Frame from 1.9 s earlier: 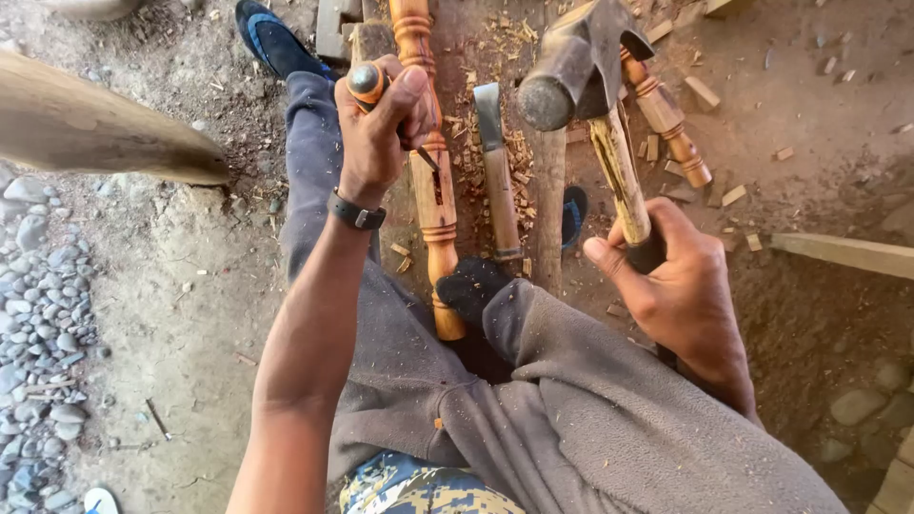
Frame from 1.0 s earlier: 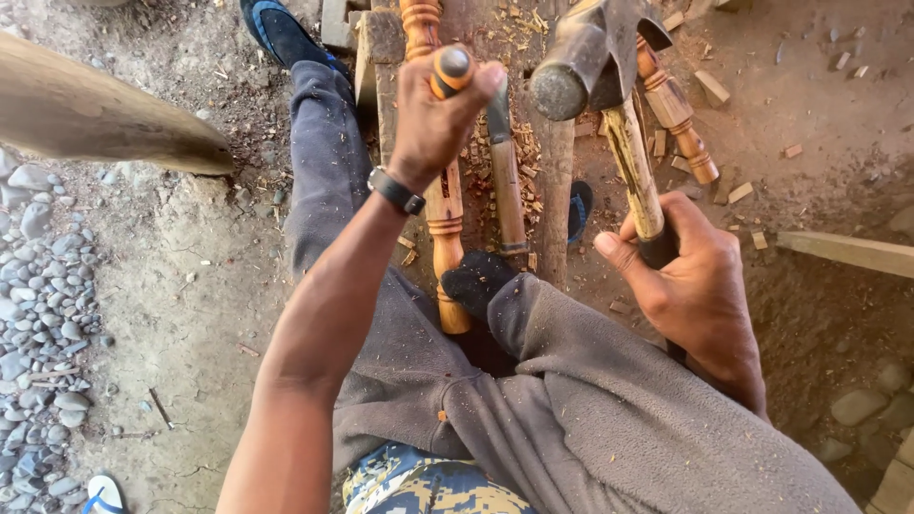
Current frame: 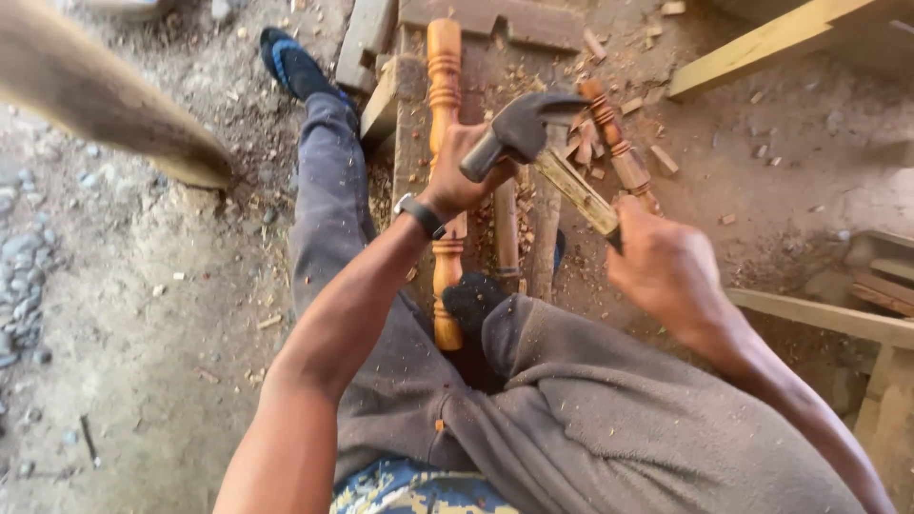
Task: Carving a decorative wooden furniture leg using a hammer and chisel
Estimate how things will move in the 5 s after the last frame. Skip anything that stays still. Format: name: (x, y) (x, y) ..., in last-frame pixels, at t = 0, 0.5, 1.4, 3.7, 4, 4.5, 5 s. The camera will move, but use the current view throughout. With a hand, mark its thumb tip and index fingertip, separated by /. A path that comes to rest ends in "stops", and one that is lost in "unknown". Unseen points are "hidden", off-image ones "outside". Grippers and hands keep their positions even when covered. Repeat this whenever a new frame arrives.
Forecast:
claw hammer with wooden handle: (551, 166) (561, 186) (688, 193) (707, 237) (690, 231) (661, 222) (627, 231)
narrow chisel with orange and black handle: (483, 160) (478, 162) (492, 253) (507, 196) (505, 190) (502, 187) (494, 201)
left hand: (525, 168)/(504, 170) (531, 176)/(509, 171) (538, 267)/(510, 277) (545, 202)/(529, 200) (543, 193)/(524, 190) (539, 190)/(518, 194) (533, 208)/(519, 210)
right hand: (614, 246)/(625, 222) (602, 262)/(614, 243) (621, 234)/(632, 244) (709, 243)/(733, 271) (657, 262)/(664, 259) (674, 249)/(686, 240) (642, 267)/(658, 260)

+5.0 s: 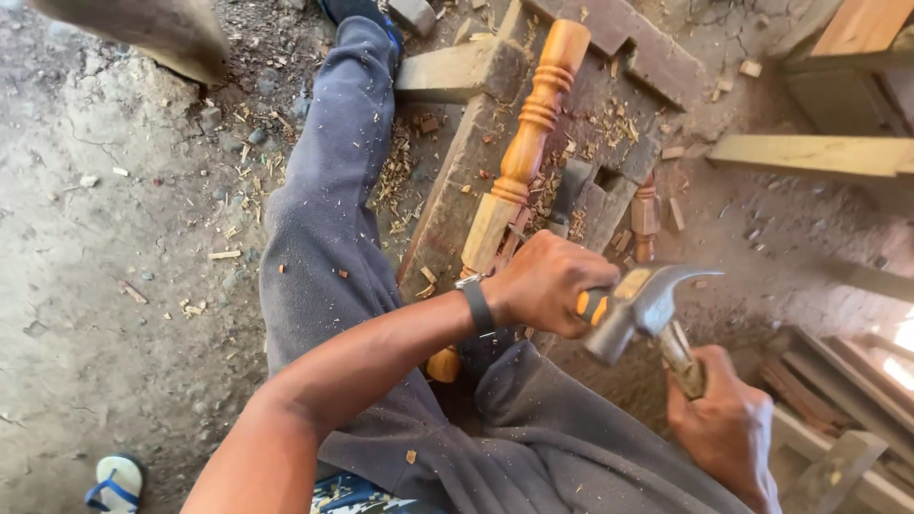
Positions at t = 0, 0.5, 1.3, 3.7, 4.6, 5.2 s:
claw hammer with wooden handle: (664, 328) (702, 337) (747, 357) (693, 316) (709, 336) (707, 335)
narrow chisel with orange and black handle: (568, 283) (526, 322) (571, 328) (574, 265) (565, 295) (592, 299)
left hand: (613, 312)/(594, 305) (543, 369)/(536, 358) (618, 381)/(601, 364) (620, 295)/(610, 284) (610, 305)/(575, 311) (633, 352)/(590, 331)
right hand: (667, 370)/(685, 370) (650, 357)/(670, 379) (680, 365)/(698, 383) (702, 394)/(723, 405) (665, 353)/(678, 376) (665, 357)/(678, 380)

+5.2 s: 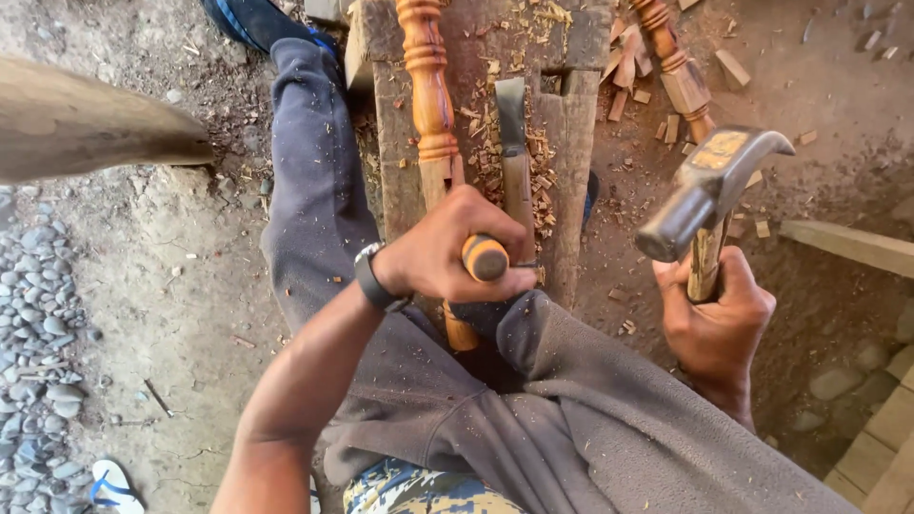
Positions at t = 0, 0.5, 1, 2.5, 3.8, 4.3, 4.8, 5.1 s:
claw hammer with wooden handle: (710, 221) (691, 222) (674, 226) (639, 216) (666, 240) (582, 196) (584, 200) (662, 196)
narrow chisel with orange and black handle: (476, 243) (346, 177) (351, 174) (474, 245) (471, 220) (470, 180) (472, 174) (484, 294)
left hand: (535, 284)/(492, 275) (360, 157)/(357, 183) (366, 151)/(363, 182) (516, 265)/(495, 257) (514, 231)/(482, 235) (530, 210)/(519, 205) (530, 207)/(521, 201) (523, 330)/(509, 307)
right hand: (667, 263)/(686, 286) (657, 263)/(680, 292) (649, 263)/(676, 294) (624, 271)/(648, 273) (631, 294)/(662, 316) (648, 277)/(657, 245) (648, 288)/(650, 239) (635, 295)/(663, 308)

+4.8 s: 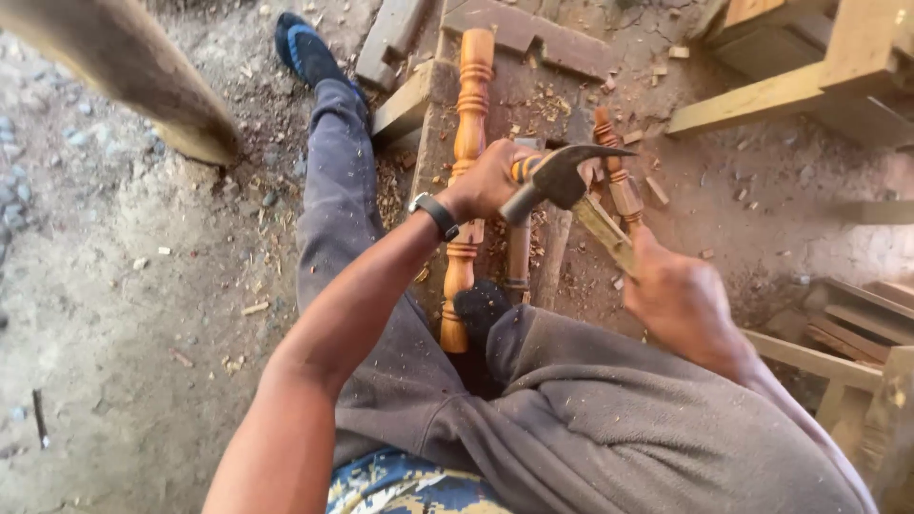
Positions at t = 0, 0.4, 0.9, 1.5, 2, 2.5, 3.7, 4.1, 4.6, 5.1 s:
claw hammer with wooden handle: (586, 208) (647, 201) (769, 149) (611, 224) (671, 196) (574, 186) (607, 117) (616, 181) (648, 198) (653, 210)
narrow chisel with orange and black handle: (510, 171) (491, 280) (510, 120) (510, 274) (497, 114) (504, 182) (501, 165) (484, 201) (462, 130) (432, 213)
left hand: (548, 204)/(543, 198) (521, 312)/(508, 297) (546, 120)/(540, 129) (540, 260)/(537, 253) (530, 110)/(521, 107) (542, 192)/(541, 197) (540, 163)/(522, 164) (516, 178)/(505, 189) (488, 81)/(475, 87) (496, 220)/(465, 150)
right hand: (627, 279)/(630, 243) (622, 277)/(642, 287) (716, 222)/(737, 254) (615, 281)/(634, 291) (646, 277)/(666, 297) (601, 264)/(618, 256) (655, 208)/(646, 213) (596, 266)/(612, 270) (620, 278)/(638, 288) (627, 286)/(643, 288)

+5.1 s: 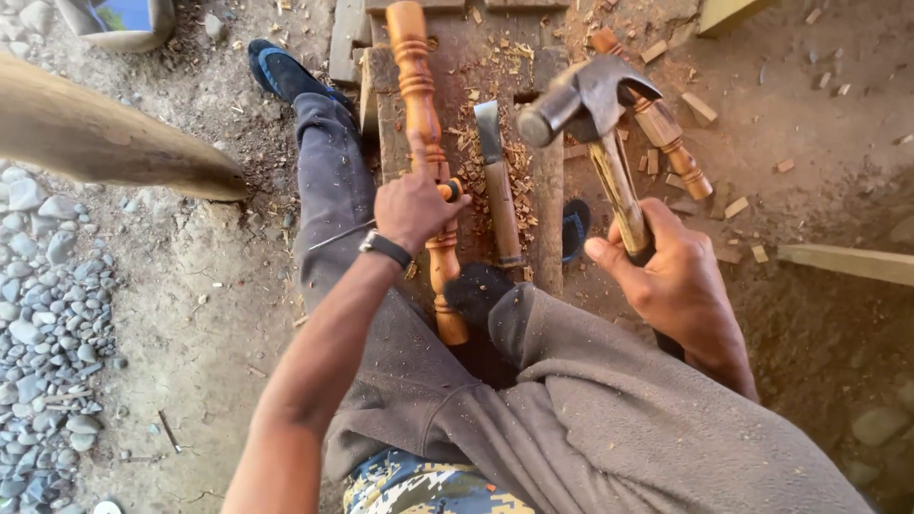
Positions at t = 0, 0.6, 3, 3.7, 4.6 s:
claw hammer with wooden handle: (607, 150) (622, 158) (601, 181) (628, 184) (589, 227)
narrow chisel with orange and black handle: (400, 210) (403, 211) (471, 191) (504, 252) (490, 222)
long turned wooden furniture leg: (428, 168) (450, 170) stops
left hand: (469, 199)/(416, 135) (476, 225)/(431, 126) (517, 209)/(506, 200) (540, 249)/(526, 248) (527, 233)/(515, 222)
right hand: (596, 245)/(616, 243) (598, 246)/(629, 256) (645, 264)/(664, 243) (607, 276)/(626, 278) (650, 272)/(650, 253)

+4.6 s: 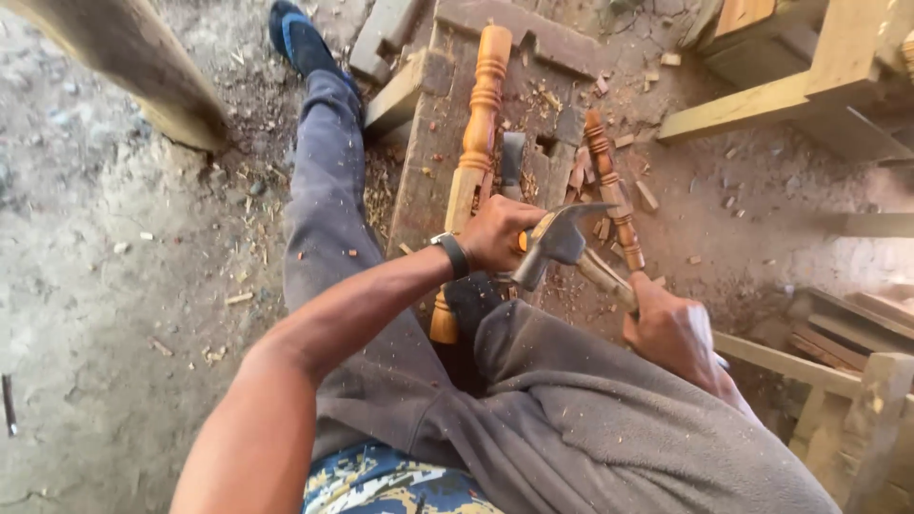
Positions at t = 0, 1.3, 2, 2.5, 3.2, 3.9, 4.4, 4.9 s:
claw hammer with wooden handle: (586, 260) (609, 246) (620, 247) (613, 248) (599, 192) (654, 182) (626, 199) (629, 218)
narrow chisel with orange and black handle: (514, 233) (463, 284) (518, 125) (506, 127) (512, 183) (531, 176) (520, 233) (471, 293)
left hand: (545, 250)/(538, 238) (452, 317)/(454, 306) (561, 125)/(539, 136) (547, 120)/(534, 130) (555, 186)/(554, 176) (563, 190)/(547, 197) (546, 230)/(544, 214) (469, 337)/(467, 318)
right hand: (630, 310)/(634, 293) (599, 301)/(614, 308) (602, 303)/(618, 314) (599, 304)/(615, 313) (639, 262)/(650, 258) (638, 217)/(649, 211) (574, 191)/(587, 190) (599, 287)/(615, 290)

